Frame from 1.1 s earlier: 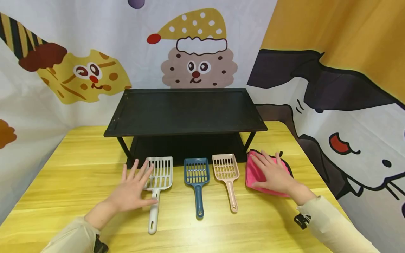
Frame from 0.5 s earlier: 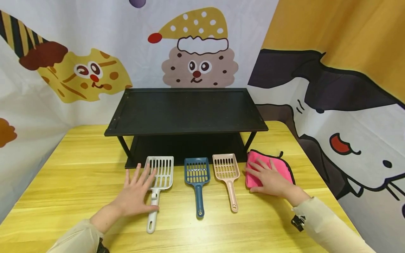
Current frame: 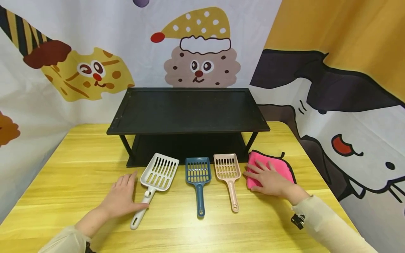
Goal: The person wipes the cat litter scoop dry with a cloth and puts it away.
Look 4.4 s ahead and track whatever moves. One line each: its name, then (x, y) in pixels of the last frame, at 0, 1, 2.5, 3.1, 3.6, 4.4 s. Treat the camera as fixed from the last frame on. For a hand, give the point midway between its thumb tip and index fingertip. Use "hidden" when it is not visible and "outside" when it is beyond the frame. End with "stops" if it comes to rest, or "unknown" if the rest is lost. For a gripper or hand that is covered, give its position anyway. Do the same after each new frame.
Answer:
white litter scoop: (156, 180) (159, 180) (197, 174) (190, 176) (185, 178) (192, 182)
pink cloth with black trim: (271, 173) (274, 173) (236, 163) (214, 178) (212, 176) (212, 183)
left hand: (143, 190) (142, 193) (180, 181) (183, 182) (183, 183) (185, 188)
right hand: (248, 182) (268, 161) (236, 140) (201, 162) (199, 175) (197, 166)

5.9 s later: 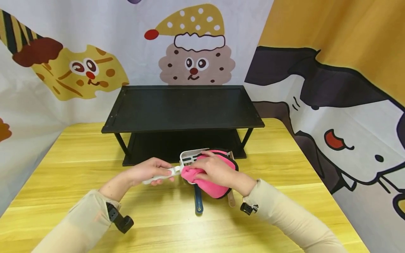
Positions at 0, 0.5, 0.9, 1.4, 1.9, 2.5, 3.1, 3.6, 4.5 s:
white litter scoop: (182, 167) (185, 171) (181, 173) (173, 168) (173, 168) (175, 167) (176, 176) (179, 179) (174, 176)
pink cloth with black trim: (212, 176) (220, 175) (223, 177) (218, 174) (203, 181) (218, 171) (217, 161) (206, 163) (216, 165)
left hand: (175, 175) (172, 176) (166, 179) (155, 177) (162, 176) (156, 176) (155, 181) (161, 180) (147, 179)
right hand: (192, 175) (200, 177) (207, 173) (209, 160) (191, 168) (209, 158) (210, 147) (187, 159) (205, 150)

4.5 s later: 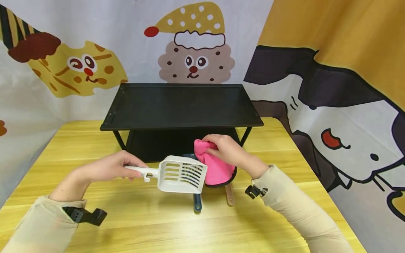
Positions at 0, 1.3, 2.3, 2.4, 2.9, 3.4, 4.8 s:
white litter scoop: (173, 174) (178, 169) (171, 154) (169, 150) (162, 125) (153, 114) (146, 104)
pink cloth with black trim: (216, 163) (209, 158) (238, 156) (240, 156) (249, 156) (256, 151) (257, 150)
left hand: (147, 177) (153, 170) (146, 161) (145, 157) (138, 140) (134, 127) (136, 131)
right hand: (204, 148) (200, 147) (240, 139) (242, 138) (254, 137) (263, 132) (264, 133)

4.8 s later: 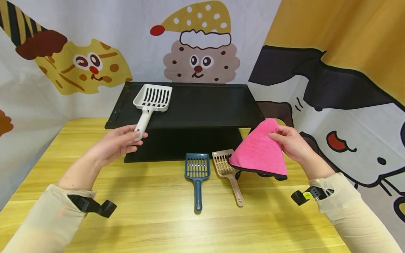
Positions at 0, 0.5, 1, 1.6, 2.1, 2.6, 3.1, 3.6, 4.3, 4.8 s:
white litter scoop: (151, 103) (150, 101) (149, 96) stops
blue litter scoop: (197, 174) (197, 174) (197, 174) (197, 174) (197, 174) (197, 174) (198, 175) (189, 173) (181, 171) (177, 167)
pink cloth with black trim: (261, 152) (260, 152) (259, 153) (260, 153) (252, 150) (247, 151) (248, 152) (246, 154) (241, 156) (226, 155)
left hand: (141, 130) (145, 132) (146, 130) (152, 138) (185, 182) (195, 190) (199, 190) (188, 186) (170, 178) (160, 171)
right hand: (269, 134) (267, 135) (268, 136) (268, 136) (261, 131) (255, 133) (255, 136) (253, 138) (248, 137) (228, 133)

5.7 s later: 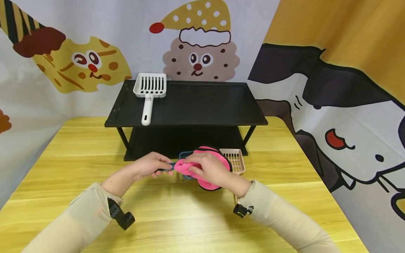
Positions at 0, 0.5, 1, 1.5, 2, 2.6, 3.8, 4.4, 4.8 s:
blue litter scoop: (177, 165) (179, 164) (175, 163) (180, 167) (182, 172) (179, 167) (168, 157) (168, 156) (167, 154)
pink cloth with black trim: (206, 169) (212, 167) (212, 164) (206, 159) (205, 163) (205, 165) (197, 169) (203, 162) (208, 160)
left hand: (174, 168) (170, 167) (160, 166) (161, 171) (168, 170) (162, 169) (161, 162) (155, 162) (150, 161)
right hand: (185, 167) (189, 169) (191, 162) (190, 148) (186, 157) (192, 152) (183, 154) (194, 147) (206, 143)

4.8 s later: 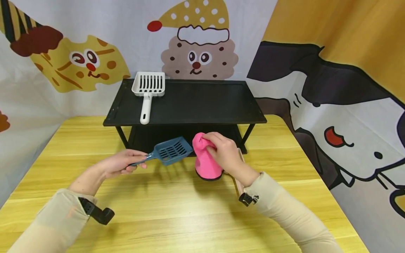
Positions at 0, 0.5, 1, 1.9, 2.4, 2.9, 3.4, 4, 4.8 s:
blue litter scoop: (166, 153) (174, 168) (179, 171) (183, 170) (183, 167) (180, 163) (176, 159) (177, 154) (185, 141)
pink cloth with black trim: (207, 158) (208, 156) (205, 159) (193, 148) (187, 150) (202, 153) (210, 155) (228, 147) (269, 147)
left hand: (149, 160) (157, 168) (164, 169) (162, 165) (164, 164) (159, 162) (156, 159) (155, 158) (165, 149)
right hand: (205, 142) (200, 140) (187, 156) (187, 139) (186, 144) (193, 141) (204, 138) (232, 127) (278, 128)

